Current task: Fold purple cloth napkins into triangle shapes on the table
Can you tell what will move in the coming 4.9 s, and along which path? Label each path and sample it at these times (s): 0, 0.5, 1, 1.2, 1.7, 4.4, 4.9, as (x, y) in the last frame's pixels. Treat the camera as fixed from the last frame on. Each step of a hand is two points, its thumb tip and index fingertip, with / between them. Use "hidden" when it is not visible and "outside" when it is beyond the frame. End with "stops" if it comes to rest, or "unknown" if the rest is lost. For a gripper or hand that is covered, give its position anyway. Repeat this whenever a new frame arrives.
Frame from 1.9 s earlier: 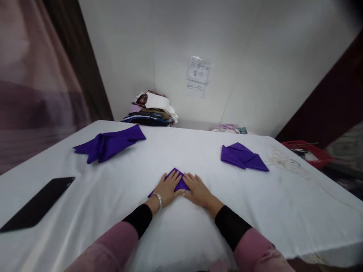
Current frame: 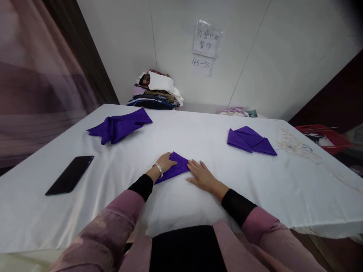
purple cloth napkin: (178, 165) (192, 170) (201, 165) (200, 155) (209, 148) (236, 123) (235, 123)
left hand: (177, 162)/(175, 156) (192, 166)/(194, 157) (205, 157)/(203, 156) (201, 146)/(199, 145) (205, 142)/(205, 142) unknown
right hand: (188, 181)/(186, 165) (197, 169)/(194, 152) (211, 164)/(206, 153) (220, 154)/(215, 147) (221, 150)/(212, 149) (240, 121)/(244, 118) (238, 126)/(238, 127)

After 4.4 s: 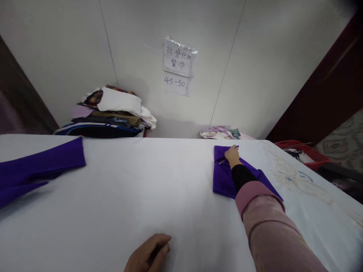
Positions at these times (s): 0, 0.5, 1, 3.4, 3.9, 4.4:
right hand: (226, 149)/(231, 145) (226, 156)/(225, 156) (218, 159)/(217, 157) (219, 162)/(217, 153) outside/(169, 245) (208, 191)/(207, 181)

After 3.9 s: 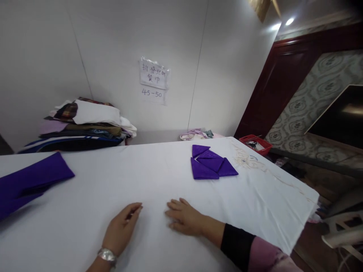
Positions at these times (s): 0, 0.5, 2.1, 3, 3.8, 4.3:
purple cloth napkin: (44, 172) (44, 172) (32, 186) (116, 256) (126, 263) outside
left hand: (141, 210)/(142, 207) (113, 247)/(117, 241) (47, 188)/(56, 182) outside outside/(77, 267) outside
right hand: (171, 230)/(165, 216) (190, 178)/(188, 172) (148, 245)/(137, 240) (147, 232)/(143, 225) (156, 249)/(155, 236) (160, 242)/(164, 213)

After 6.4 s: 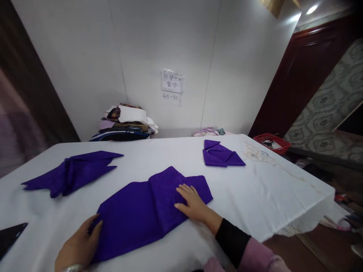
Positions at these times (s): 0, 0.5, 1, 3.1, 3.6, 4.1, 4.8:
purple cloth napkin: (151, 210) (154, 210) (154, 209) (154, 193) (153, 200) (160, 218) (166, 222)
left hand: (99, 217)/(98, 216) (95, 225)/(92, 219) (91, 227)/(90, 220) unknown
right hand: (176, 208)/(175, 190) (184, 208)/(180, 200) (181, 185)/(178, 184) (208, 191)/(203, 180) (215, 208)/(210, 209) (220, 214)/(217, 214) (202, 206)/(197, 204)

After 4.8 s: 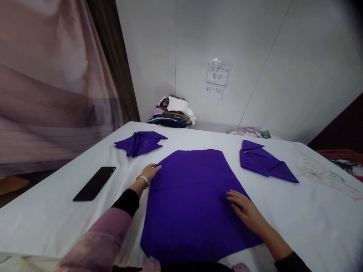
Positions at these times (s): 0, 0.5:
left hand: (161, 166)/(158, 166) (154, 156)/(154, 152)
right hand: (233, 204)/(227, 199) (223, 211)/(218, 198)

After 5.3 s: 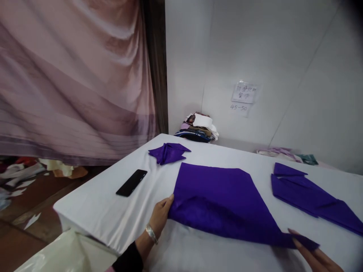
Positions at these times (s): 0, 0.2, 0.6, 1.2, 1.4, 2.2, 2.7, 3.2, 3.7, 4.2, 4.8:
purple cloth napkin: (220, 204) (219, 200) (218, 202) (221, 214) (219, 208) (217, 200) (217, 198) (219, 200) (222, 203) (215, 199) (212, 199)
left hand: (176, 195)/(177, 208) (173, 190)/(180, 201) (182, 202)/(181, 201) (172, 194)/(174, 197) (178, 178)/(179, 182) (185, 171)/(183, 175) (193, 183)/(191, 177) (210, 212)/(208, 196) (194, 204)/(190, 190) (188, 185)/(183, 175) unknown
right hand: (296, 242)/(292, 234) (293, 241)/(289, 236) (291, 239)/(285, 235) (298, 244)/(288, 240) (281, 208)/(276, 206) (259, 189)/(262, 196) (242, 194)/(242, 186) (239, 217)/(241, 204) (271, 233)/(262, 225) (244, 210)/(246, 199) (234, 188)/(238, 181)

